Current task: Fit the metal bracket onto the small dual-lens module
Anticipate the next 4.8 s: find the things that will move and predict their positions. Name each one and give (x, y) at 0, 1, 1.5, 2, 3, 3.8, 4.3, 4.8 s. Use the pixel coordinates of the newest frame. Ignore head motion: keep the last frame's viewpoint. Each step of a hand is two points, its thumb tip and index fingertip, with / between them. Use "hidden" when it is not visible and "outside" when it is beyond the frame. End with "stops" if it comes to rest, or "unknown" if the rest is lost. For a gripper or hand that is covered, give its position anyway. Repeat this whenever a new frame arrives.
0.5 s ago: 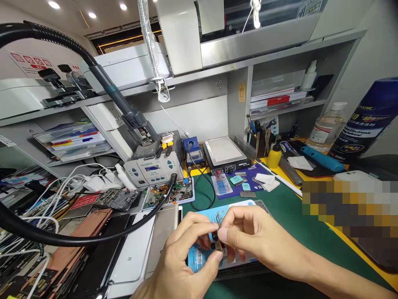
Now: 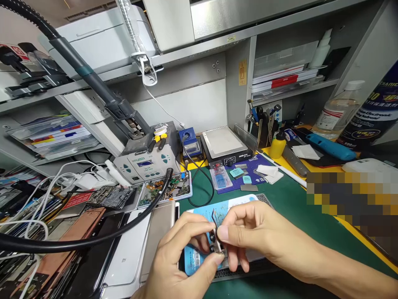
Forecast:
small dual-lens camera module with metal bracket: (215, 241) (212, 247) (212, 243) (211, 238) (211, 237) (209, 252) (210, 255) (208, 248)
left hand: (214, 252)/(219, 232) (207, 251)/(211, 232) unknown
right hand: (216, 236)/(224, 247) (217, 234)/(222, 252) (218, 239)/(221, 246) (221, 246)/(222, 237) (234, 236)/(215, 226) unknown

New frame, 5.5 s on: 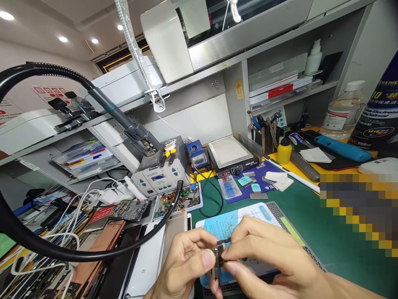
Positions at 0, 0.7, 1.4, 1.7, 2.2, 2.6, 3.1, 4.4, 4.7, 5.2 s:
small dual-lens camera module with metal bracket: (218, 259) (217, 262) (213, 258) (213, 256) (214, 257) (208, 232) (210, 244) (219, 247) (219, 248) (220, 251)
left hand: (213, 253)/(223, 256) (211, 253)/(227, 254) (209, 249)/(225, 256) (210, 248)/(228, 249) (212, 245)/(229, 252) (204, 232)/(216, 225) (208, 251)/(201, 238) (209, 260)/(202, 250) (208, 260)/(200, 250) (210, 263)/(199, 255)
right hand: (237, 257)/(229, 276) (234, 254)/(223, 260) (236, 265)/(222, 269) (232, 277)/(224, 284) (240, 290)/(221, 285) (236, 228)/(235, 227) (219, 256)/(220, 256) (228, 252)/(223, 235) (229, 252)/(223, 235) (228, 253)/(224, 239)

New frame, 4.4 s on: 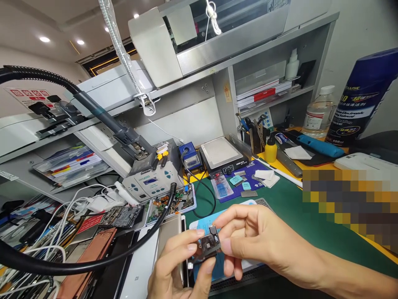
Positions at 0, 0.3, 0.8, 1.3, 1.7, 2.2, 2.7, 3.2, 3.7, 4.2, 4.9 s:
left hand: (202, 259)/(193, 248) (201, 258)/(191, 248) (202, 261)/(190, 253) (203, 255)/(194, 241) (204, 250)/(197, 231) (207, 250)/(200, 229) (205, 248)/(208, 243) (206, 250)/(206, 243) (209, 249)/(207, 243) (208, 243)/(208, 237) (206, 235)/(209, 249)
right hand: (217, 247)/(214, 233) (218, 247)/(214, 232) (217, 248)/(215, 236) (219, 245)/(213, 229) (218, 241)/(213, 228) (220, 247)/(214, 229) (216, 246)/(213, 224) (215, 255)/(209, 224) (212, 252)/(209, 236) (208, 246)/(208, 243) (210, 228)/(216, 237)

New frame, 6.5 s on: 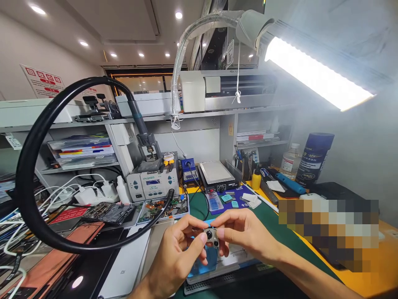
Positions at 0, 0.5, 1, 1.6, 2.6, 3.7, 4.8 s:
small dual-lens camera module with metal bracket: (211, 237) (212, 239) (211, 235) (210, 233) (213, 230) (207, 228) (205, 231)
left hand: (210, 234)/(208, 232) (212, 235)/(209, 235) (209, 230)/(206, 219) (206, 226)/(199, 214) (212, 237)/(213, 221) (207, 228)/(211, 221) (200, 234)/(204, 219)
right hand: (217, 235)/(212, 230) (217, 234)/(212, 233) (216, 230)/(213, 227) (216, 237)/(211, 223) (219, 245)/(217, 241) (215, 225)/(216, 243) (214, 235)/(213, 238)

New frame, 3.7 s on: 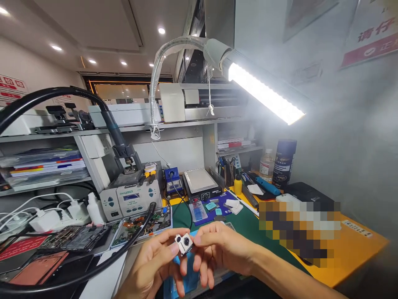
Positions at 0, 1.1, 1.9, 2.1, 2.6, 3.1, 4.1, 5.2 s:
small dual-lens camera module with metal bracket: (185, 243) (184, 246) (188, 250) (188, 251) (192, 254) (191, 251) (186, 247) (190, 251)
left hand: (183, 243)/(190, 234) (178, 250)/(182, 233) (177, 254)/(183, 245) (178, 256)/(185, 247) (182, 258)/(188, 246) (182, 256)/(188, 244) (176, 256)/(178, 235) (179, 252)/(176, 272)
right hand: (193, 238)/(195, 258) (192, 249)/(192, 252) (195, 253)/(194, 256) (195, 251)/(195, 258) (197, 256)/(198, 259) (197, 252)/(197, 256) (202, 248)/(201, 254) (195, 249)/(201, 252)

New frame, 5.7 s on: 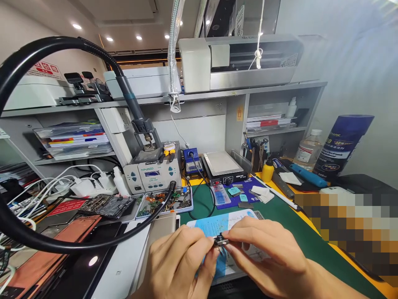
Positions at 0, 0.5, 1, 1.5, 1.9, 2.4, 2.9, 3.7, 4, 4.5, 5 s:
small dual-lens camera module with metal bracket: (220, 241) (220, 243) (220, 244) (220, 248) (220, 247) (220, 245) (220, 237) (216, 227) (220, 233) (217, 236) (216, 228)
left hand: (206, 244)/(213, 243) (203, 245)/(214, 249) (209, 245)/(217, 247) (208, 252)/(216, 251) (209, 252)/(216, 254) (213, 247)/(216, 255) (206, 253)/(221, 252) (213, 233)/(207, 238) unknown
right hand: (232, 246)/(224, 241) (234, 249)/(227, 245) (230, 247)/(228, 258) (223, 254)/(225, 258) (222, 256)/(225, 259) (222, 242)/(219, 246) (227, 238)/(214, 223) (228, 226)/(221, 217) (228, 223)/(224, 222) (228, 240)/(221, 234) (230, 239)/(223, 236)

